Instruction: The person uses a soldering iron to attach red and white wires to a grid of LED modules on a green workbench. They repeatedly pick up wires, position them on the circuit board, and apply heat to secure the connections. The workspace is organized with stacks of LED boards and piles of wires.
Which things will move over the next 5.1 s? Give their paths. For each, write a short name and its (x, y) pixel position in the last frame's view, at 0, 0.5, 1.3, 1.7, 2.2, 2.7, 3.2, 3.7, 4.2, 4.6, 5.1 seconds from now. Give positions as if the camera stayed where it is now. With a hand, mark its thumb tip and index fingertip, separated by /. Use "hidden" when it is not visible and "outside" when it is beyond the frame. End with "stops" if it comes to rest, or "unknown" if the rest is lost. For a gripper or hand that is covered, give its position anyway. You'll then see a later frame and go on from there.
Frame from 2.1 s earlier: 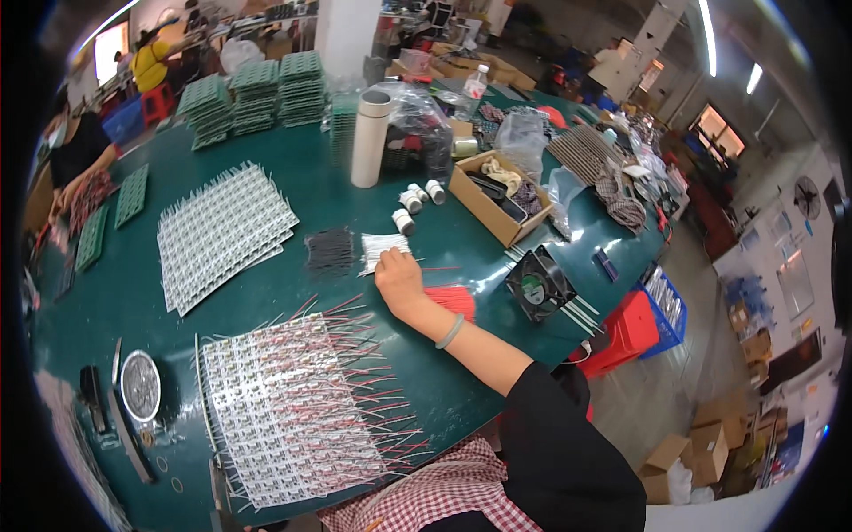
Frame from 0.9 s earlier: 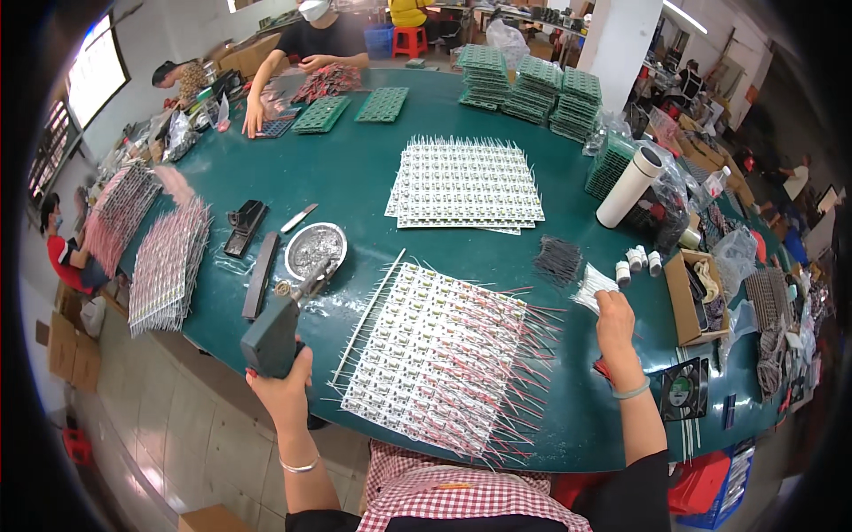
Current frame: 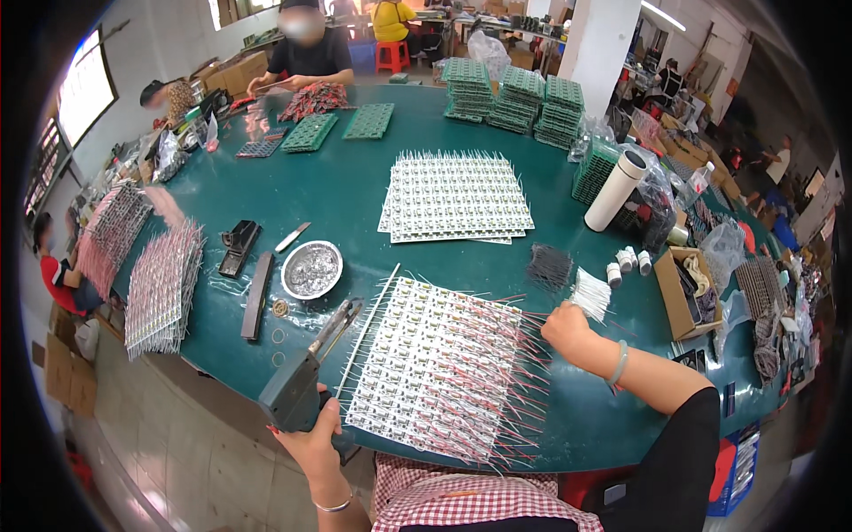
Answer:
dark green soldering gun: (300, 383) (326, 354) (404, 342) (411, 341) (412, 344) (402, 347) (402, 356) (405, 358) (407, 361) (398, 359) (406, 358)
small bunch of white wires: (543, 318) (516, 301) (457, 300) (457, 300) (456, 299) (457, 299) (453, 310) stops
left hand: (333, 405)/(300, 378) (359, 383)/(330, 349) (416, 359)/(407, 353) (418, 359)/(410, 351) (419, 361)/(410, 358) (413, 362)/(403, 351) (412, 372)/(404, 360) (413, 374)/(405, 366) (412, 374)/(404, 374) (409, 373)/(401, 363) (413, 373)/(405, 363)
right hand: (560, 336)/(560, 334) (532, 308)/(523, 301) (473, 317)/(461, 301) (472, 317)/(461, 300) (470, 318)/(460, 300) (471, 317)/(461, 300) (469, 327)/(457, 309) stops

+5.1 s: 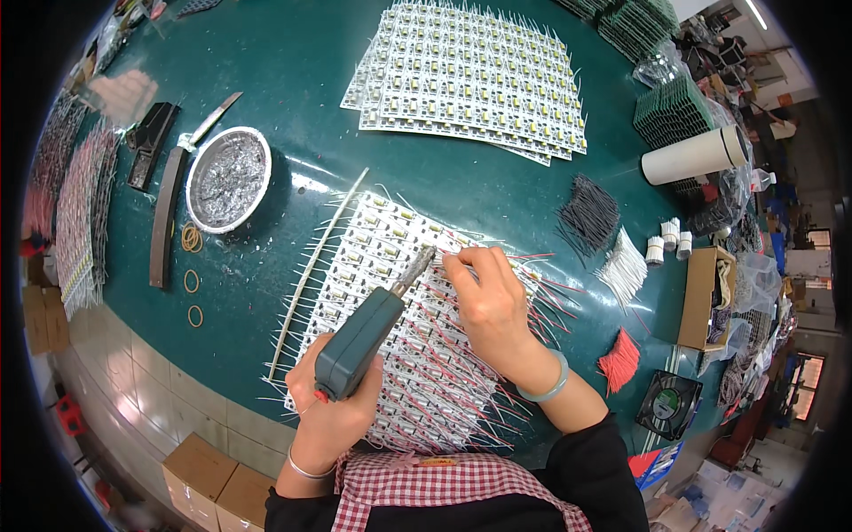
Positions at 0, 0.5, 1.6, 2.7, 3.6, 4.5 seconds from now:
dark green soldering gun: (365, 334) (186, 368) (297, 350) (358, 352) (346, 355) (337, 368)
small bunch of white wires: (445, 254) (446, 255) (442, 278) (437, 273) (440, 274) (431, 287)
left hand: (374, 358)/(362, 344) (239, 360)/(201, 342) (338, 381)/(309, 348) (368, 374)/(355, 369) (364, 379)/(351, 364) (355, 389)/(342, 377)
right hand: (462, 284)/(452, 259) (461, 287)/(451, 263) (466, 303)/(454, 279) (456, 301)/(445, 278) (456, 302)/(446, 278) (451, 315)/(439, 294)

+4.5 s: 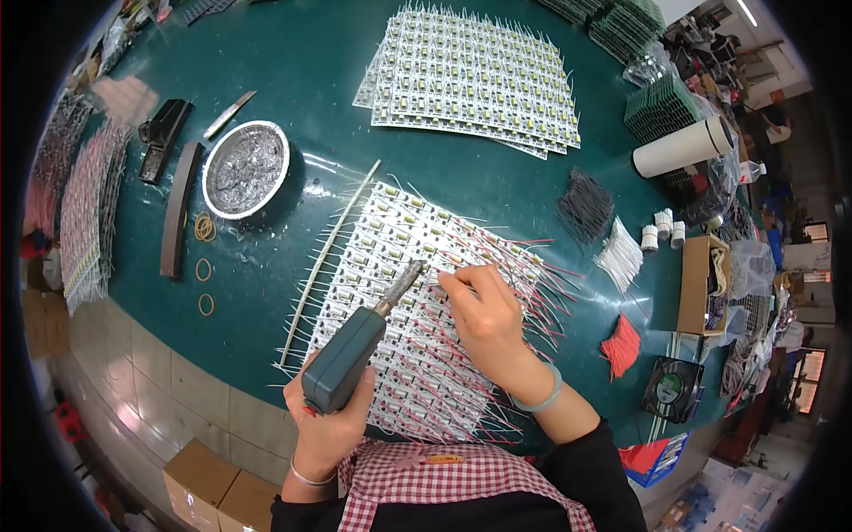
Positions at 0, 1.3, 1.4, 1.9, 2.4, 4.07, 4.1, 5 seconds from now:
dark green soldering gun: (350, 350) (343, 352) (336, 354) (304, 345) (361, 337) (369, 337) (370, 337) (384, 343)
small bunch of white wires: (439, 273) (445, 274) (460, 285) (447, 324) (405, 389) (402, 386) (403, 383) (412, 382)
left hand: (367, 371)/(354, 359) (365, 375)/(350, 363) (361, 378)/(344, 366) (334, 371)/(312, 349) (394, 380)/(374, 349) (396, 377)/(381, 343) (396, 377)/(380, 343) (415, 381)/(390, 358)
right hand: (458, 299)/(447, 278) (462, 301)/(452, 282) (481, 308)/(472, 289) (468, 332)/(456, 320) (414, 393)/(403, 384) stops

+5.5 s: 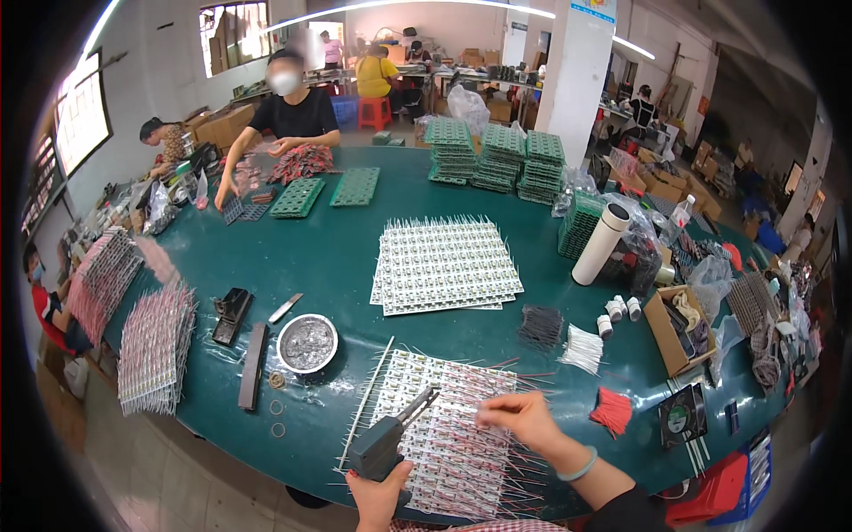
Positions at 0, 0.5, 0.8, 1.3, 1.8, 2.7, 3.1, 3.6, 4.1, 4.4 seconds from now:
dark green soldering gun: (381, 440) (368, 448) (368, 453) (353, 464) (383, 470) (393, 467) (380, 470) (378, 477) (388, 480) (391, 479)
small bunch of white wires: (478, 414) (480, 353) (478, 357) (454, 382) (444, 410) (444, 410) (445, 410) (442, 421) stops
left hand: (407, 461)/(387, 448) (397, 463)/(381, 456) (392, 472)/(378, 461) (381, 480)/(360, 462) (402, 485)/(386, 476) (406, 478)/(396, 472) (399, 480)/(387, 473) (397, 486)/(384, 477) (400, 492)/(391, 483) (402, 491)/(391, 484)
right hand: (483, 415)/(477, 408) (499, 346)/(496, 344) (495, 356)/(495, 351) (472, 385)/(460, 382) (460, 426)/(447, 411) (460, 428)/(448, 411) (461, 427)/(449, 411) (461, 439)/(448, 419) stops

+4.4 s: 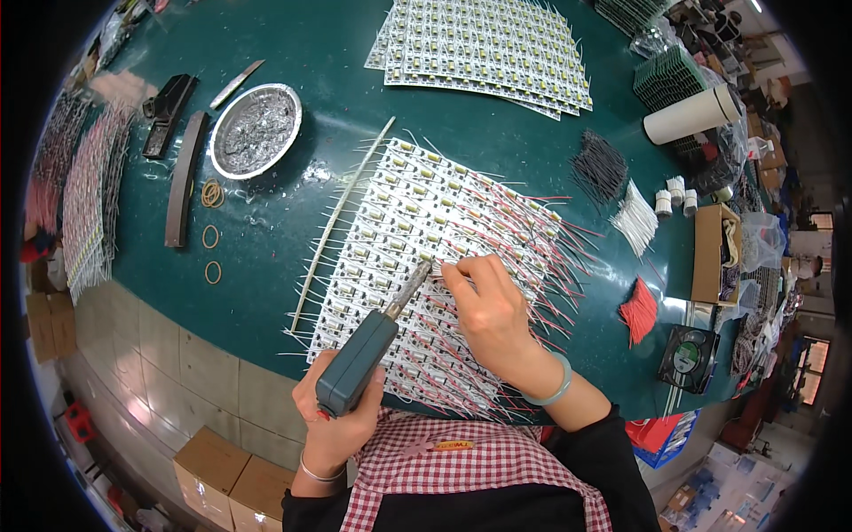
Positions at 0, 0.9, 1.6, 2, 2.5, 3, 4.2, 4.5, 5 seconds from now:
dark green soldering gun: (362, 352) (337, 358) (351, 368) (358, 366) (339, 372) (332, 371) (353, 379) (338, 384) (326, 384)
small bunch of white wires: (443, 263) (472, 283) (437, 279) (437, 279) (437, 280) (464, 315) (431, 298) (432, 299) (470, 341)
left hand: (376, 370)/(363, 362) (362, 374)/(343, 361) (368, 386)/(354, 373) (371, 386)/(359, 375) (362, 389)/(347, 375) (358, 390)/(339, 378) (366, 398)/(355, 390) (361, 403)/(347, 390) (351, 402)/(333, 390)
right hand: (460, 291)/(450, 266) (492, 310)/(482, 281) (456, 307)/(443, 283) (455, 307)/(444, 283) (455, 307)/(444, 284) (493, 341)/(476, 317) (449, 323)/(437, 302) (449, 323)/(438, 301) (494, 358)/(479, 341)

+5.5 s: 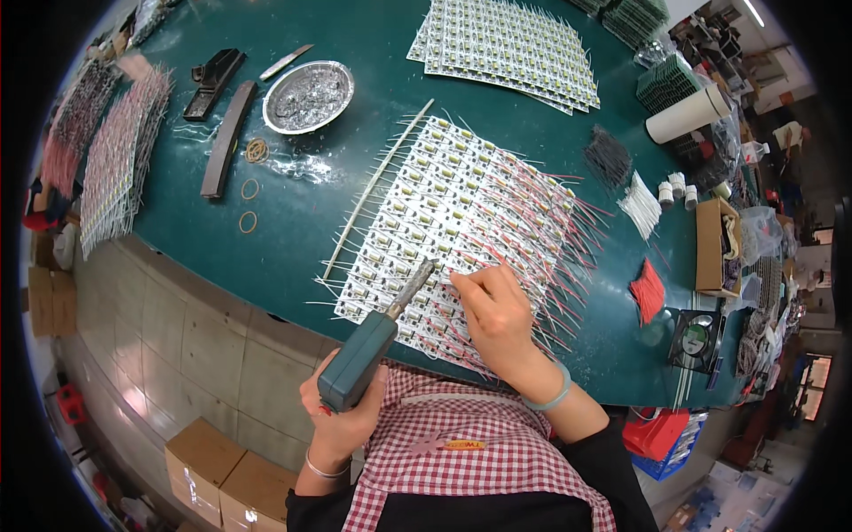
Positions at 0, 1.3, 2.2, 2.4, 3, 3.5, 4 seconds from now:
dark green soldering gun: (363, 351) (354, 356) (366, 364) (366, 366) (349, 373) (349, 379) (357, 378)
small bunch of white wires: (451, 274) (473, 290) (445, 288) (444, 289) (456, 305) (439, 305) (438, 305)
left hand: (381, 371)/(369, 358) (375, 373)/(363, 360) (378, 384)/(368, 374) (377, 386)/(368, 378) (367, 389)/(355, 378) (367, 396)/(353, 384) (369, 398)/(359, 389)
right hand: (467, 294)/(458, 276) (487, 306)/(482, 288) (460, 309)/(451, 292) (459, 309)/(451, 292) (469, 320)/(461, 305) (455, 323)/(445, 309) (450, 322)/(445, 308)

